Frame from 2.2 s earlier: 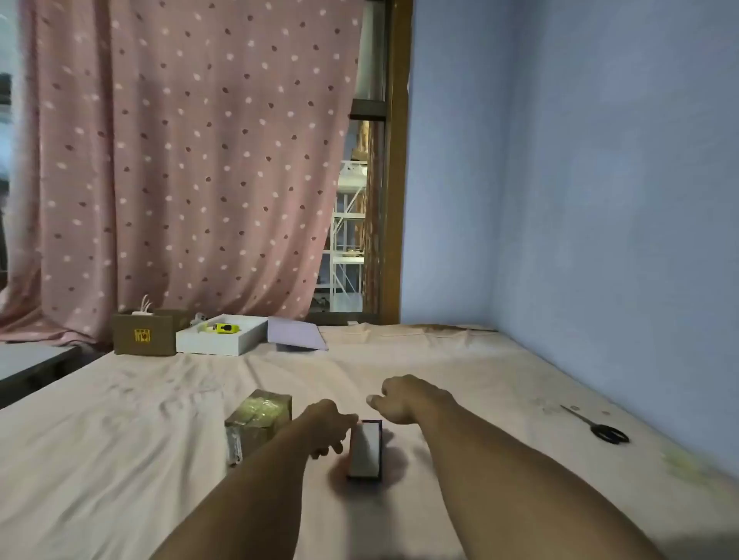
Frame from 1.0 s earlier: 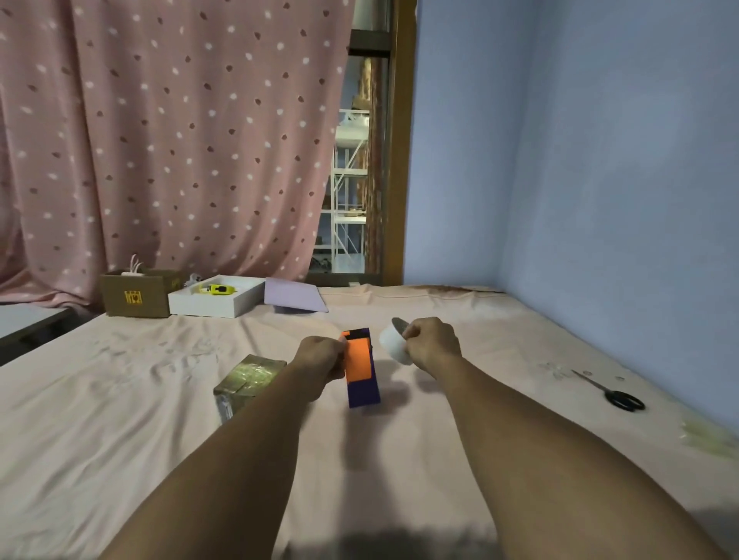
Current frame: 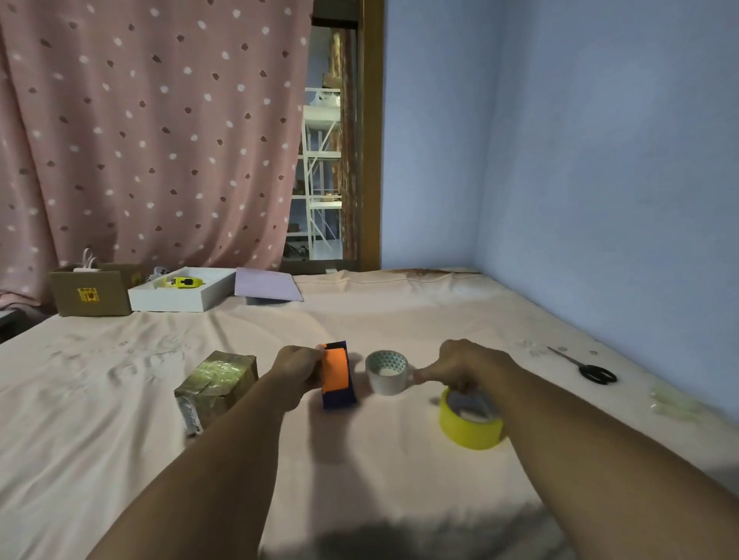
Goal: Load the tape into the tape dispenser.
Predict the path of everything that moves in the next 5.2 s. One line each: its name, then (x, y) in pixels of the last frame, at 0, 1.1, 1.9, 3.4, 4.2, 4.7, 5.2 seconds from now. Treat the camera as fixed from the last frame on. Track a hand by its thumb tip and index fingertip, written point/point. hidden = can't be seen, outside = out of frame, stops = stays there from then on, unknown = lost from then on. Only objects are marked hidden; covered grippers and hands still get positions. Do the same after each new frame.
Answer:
orange and blue tape dispenser: (336, 374) (338, 372) (327, 352) stops
yellow tape roll: (471, 420) (358, 343) (322, 386) (325, 395) (327, 389) (324, 389) (320, 389)
left hand: (322, 352)/(322, 362) (314, 356)/(321, 361) (337, 373)/(335, 379) (339, 371)/(345, 378) (337, 392)/(343, 382) stops
right hand: (410, 382)/(447, 383) (361, 338)/(371, 341) (334, 377)/(333, 374) (332, 360)/(335, 362) (342, 352)/(337, 356) (342, 354)/(340, 356) (348, 364)/(343, 355)

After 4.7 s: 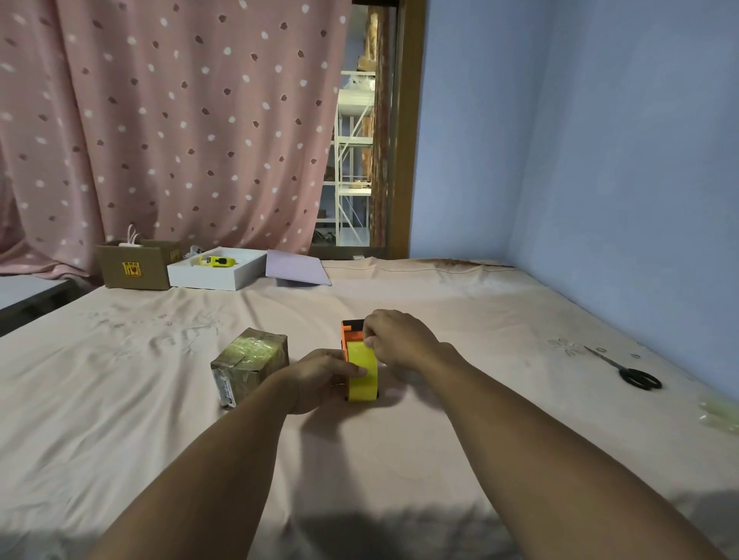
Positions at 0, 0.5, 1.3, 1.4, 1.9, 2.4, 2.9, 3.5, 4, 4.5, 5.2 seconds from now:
orange and blue tape dispenser: (352, 338) (353, 337) (352, 337) (351, 337) (355, 336) (349, 338) (352, 338) (350, 338) (351, 336) (354, 335) (366, 344)
yellow tape roll: (363, 371) (361, 369) (363, 370) (363, 370) (363, 369) (364, 373) (364, 371) (363, 372) (363, 371) (365, 371) (369, 384)
right hand: (371, 339)/(369, 341) (377, 349)/(372, 340) (361, 346)/(357, 342) (365, 347)/(356, 346) (368, 341)/(376, 332) (368, 352)/(364, 336) (365, 342)/(357, 344) (366, 352)/(367, 343) (366, 334)/(365, 333) (365, 333)/(368, 331) (371, 314)/(375, 318)

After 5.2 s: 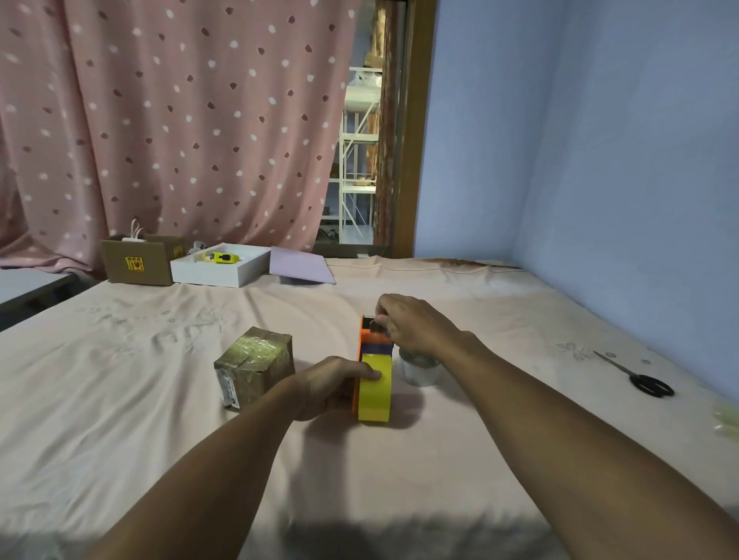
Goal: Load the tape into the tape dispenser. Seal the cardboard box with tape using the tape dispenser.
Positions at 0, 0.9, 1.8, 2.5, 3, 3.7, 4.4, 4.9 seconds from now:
orange and blue tape dispenser: (373, 345) (373, 346) (398, 378) (403, 379) (405, 381) (410, 309) (408, 305) (373, 293)
yellow tape roll: (375, 387) (376, 387) (371, 402) (373, 401) (372, 402) (383, 339) (385, 333) (349, 321)
left hand: (380, 378)/(383, 380) (389, 374)/(386, 379) (391, 390)/(395, 394) (385, 387)/(388, 395) (386, 382)/(390, 392) (382, 312)/(394, 314) (377, 296)/(383, 315) (302, 285)/(298, 311)
right hand: (378, 315)/(382, 320) (375, 332)/(374, 321) (391, 345)/(402, 344) (419, 336)/(427, 337) (428, 345)/(435, 356) (402, 303)/(375, 311) (391, 298)/(380, 305) (351, 322)/(353, 306)

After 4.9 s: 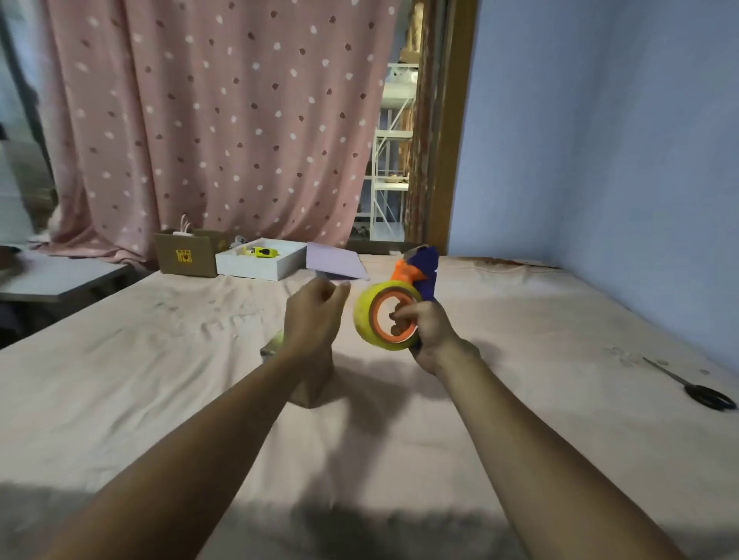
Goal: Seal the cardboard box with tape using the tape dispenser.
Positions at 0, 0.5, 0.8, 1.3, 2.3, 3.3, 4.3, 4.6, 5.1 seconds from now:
orange and blue tape dispenser: (412, 289) (376, 309) (385, 316) (366, 317) (371, 310) (404, 307) (411, 313) (411, 318) (420, 319)
yellow tape roll: (388, 315) (397, 341) (415, 341) (403, 333) (405, 326) (443, 322) (450, 327) (448, 337) (456, 342)
small cardboard box: (303, 372) (337, 367) (347, 369) (350, 373) (350, 375) (384, 369) (390, 374) (392, 377) (398, 376)
left hand: (345, 279)/(339, 304) (337, 326)/(319, 338) (322, 331)/(325, 342) (317, 320)/(326, 334) (332, 330)/(342, 329) (390, 377)/(367, 330) (368, 340)/(372, 343) (364, 354)/(367, 346) (372, 328)/(379, 328)
right hand: (390, 317)/(393, 301) (387, 326)/(368, 285) (397, 333)/(374, 292) (378, 325)/(352, 295) (386, 319)/(355, 286) (418, 309)/(387, 283) (425, 318)/(393, 291) (427, 325)/(395, 298) (436, 332)/(406, 299)

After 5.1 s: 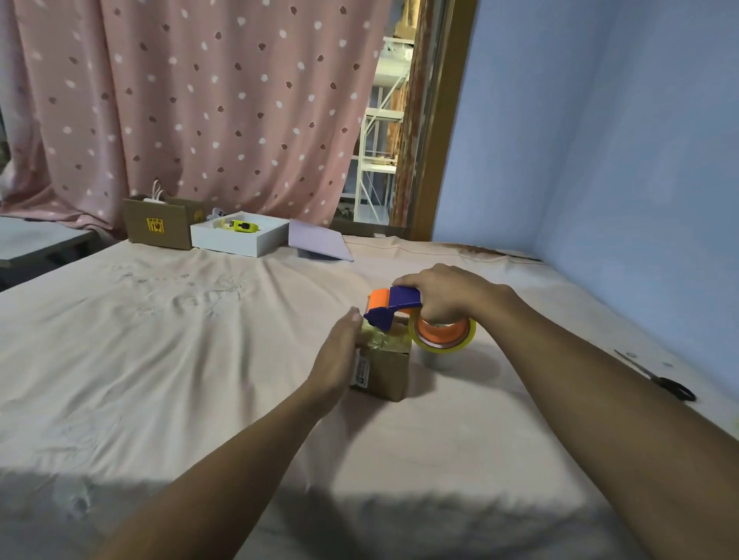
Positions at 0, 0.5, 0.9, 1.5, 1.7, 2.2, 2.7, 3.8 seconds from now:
orange and blue tape dispenser: (406, 304) (410, 310) (427, 318) (466, 345) (459, 346) (453, 353) (462, 351) (471, 338)
yellow tape roll: (441, 328) (445, 335) (459, 347) (500, 376) (493, 375) (484, 386) (502, 382) (522, 357)
left hand: (358, 310)/(364, 310) (394, 370)/(379, 314) (396, 371)/(377, 315) (394, 369)/(377, 318) (392, 311)/(379, 331) (404, 320)/(387, 311) (430, 338)/(408, 336) (421, 341)/(405, 336)
right hand: (423, 317)/(393, 282) (429, 320)/(397, 291) (448, 332)/(417, 299) (485, 357)/(454, 323) (476, 352)/(447, 327) (467, 371)/(454, 344) (476, 363)/(463, 339) (489, 340)/(485, 329)

